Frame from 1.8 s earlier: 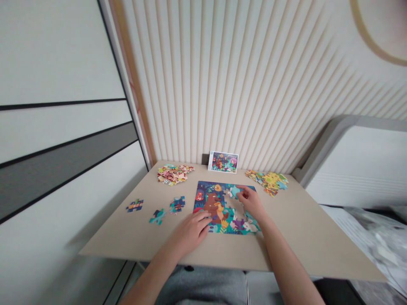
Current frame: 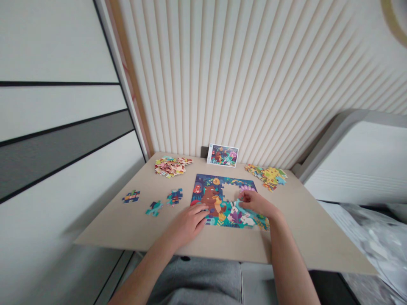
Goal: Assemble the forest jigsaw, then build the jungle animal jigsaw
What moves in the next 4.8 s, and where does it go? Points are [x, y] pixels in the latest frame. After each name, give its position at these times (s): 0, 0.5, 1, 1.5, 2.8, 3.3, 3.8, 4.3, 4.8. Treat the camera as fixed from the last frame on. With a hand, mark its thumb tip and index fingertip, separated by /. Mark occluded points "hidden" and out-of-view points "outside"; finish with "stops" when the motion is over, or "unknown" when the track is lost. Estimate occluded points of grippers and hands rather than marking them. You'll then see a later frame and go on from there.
dark blue jigsaw piece: [177, 193] [177, 193] [177, 193] [179, 194] [214, 199] [229, 192] [231, 186] [228, 191] [226, 192]
left hand: [204, 219]/[212, 214] [204, 219]/[211, 214] [205, 219]/[212, 213] [180, 201]/[180, 196] [197, 212]/[204, 203] [198, 213]/[203, 208] stops
right hand: [241, 205]/[240, 201] [242, 206]/[240, 202] [239, 204]/[238, 203] [238, 193]/[236, 193] [218, 203]/[216, 197] [232, 191]/[233, 188] [234, 188]/[236, 190] [233, 190]/[233, 188] [232, 192]/[233, 193]

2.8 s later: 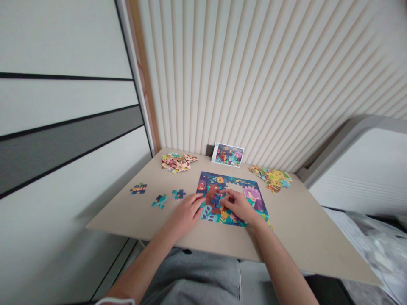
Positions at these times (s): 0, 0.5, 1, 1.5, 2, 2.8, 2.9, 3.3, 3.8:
dark blue jigsaw piece: [218, 197] [233, 191] [235, 185] [232, 190] [230, 191] [228, 196] [228, 196] [226, 194] hidden
left hand: [201, 208]/[207, 200] [202, 209]/[207, 205] [202, 209]/[207, 205] [202, 209]/[207, 205] [202, 209]/[207, 205] [202, 209]/[207, 205] [202, 209]/[207, 205] [201, 209]/[206, 203] [144, 190]/[141, 186]
right hand: [222, 201]/[220, 195] [236, 190]/[237, 188] [238, 188]/[239, 189] [237, 189]/[237, 187] [236, 191]/[236, 192] [234, 197]/[237, 197] [234, 197]/[234, 196] [232, 193]/[231, 196] [232, 193]/[230, 196]

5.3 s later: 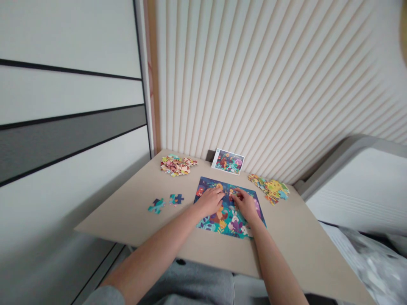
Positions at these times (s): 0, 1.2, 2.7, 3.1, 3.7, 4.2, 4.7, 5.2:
blue and teal jigsaw piece: [177, 199] [178, 200] [222, 201] [224, 204] [229, 199] [239, 189] [228, 197] [225, 197]
left hand: [222, 200]/[226, 197] [187, 198]/[188, 191] [218, 203]/[224, 193] [221, 209]/[225, 193] [219, 204]/[223, 192] [219, 203]/[223, 195] [222, 204]/[223, 192] [220, 199]/[223, 192]
right hand: [233, 195]/[232, 191] [246, 193]/[242, 192] [227, 203]/[225, 196] [230, 199]/[227, 196] [233, 198]/[231, 192] [245, 192]/[244, 186] [234, 198]/[233, 192] [234, 197]/[233, 197]

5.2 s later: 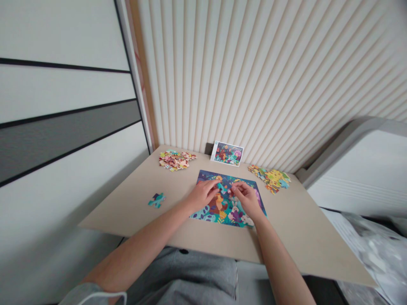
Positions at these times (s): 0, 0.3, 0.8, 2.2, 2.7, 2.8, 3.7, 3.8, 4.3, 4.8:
blue and teal jigsaw piece: [224, 189] [218, 188] [227, 189] [231, 189] [232, 189] [236, 187] hidden hidden hidden hidden
turquoise jigsaw piece with dark tab: [156, 200] [156, 200] [156, 200] [156, 200] [156, 200] [156, 200] [159, 202] [159, 206] [167, 205] [186, 187]
left hand: [218, 190]/[222, 183] [215, 188]/[222, 181] [219, 196]/[226, 182] [220, 199]/[224, 200] [218, 198]/[222, 198] [212, 196]/[216, 194] [167, 201]/[161, 194] [163, 205]/[158, 196] [162, 211]/[163, 202] [182, 191]/[183, 187]
right hand: [233, 188]/[232, 189] [228, 192]/[228, 194] [237, 186]/[236, 182] [238, 190]/[236, 187] [240, 189]/[236, 187] [245, 188]/[240, 185] [263, 189]/[259, 187] stops

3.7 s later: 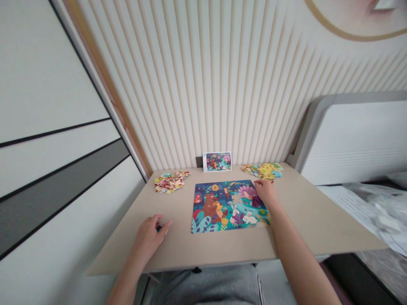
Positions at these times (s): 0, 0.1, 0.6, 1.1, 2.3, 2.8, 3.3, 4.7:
turquoise jigsaw piece with dark tab: [159, 227] [160, 231] [167, 228] [179, 205] [221, 193] [221, 193] [221, 195] [231, 196]
left hand: [168, 224]/[163, 219] [165, 229]/[160, 221] [166, 235]/[166, 226] [180, 209]/[181, 205] [219, 197]/[221, 188] [220, 199]/[222, 190] [220, 201]/[222, 189] [218, 201]/[221, 201]
right hand: [257, 184]/[254, 183] [259, 185]/[257, 185] [258, 185]/[257, 186] [257, 184]/[256, 185] [229, 195]/[228, 195] [231, 194]/[229, 193] [230, 193]/[230, 194] [237, 195]/[232, 195]

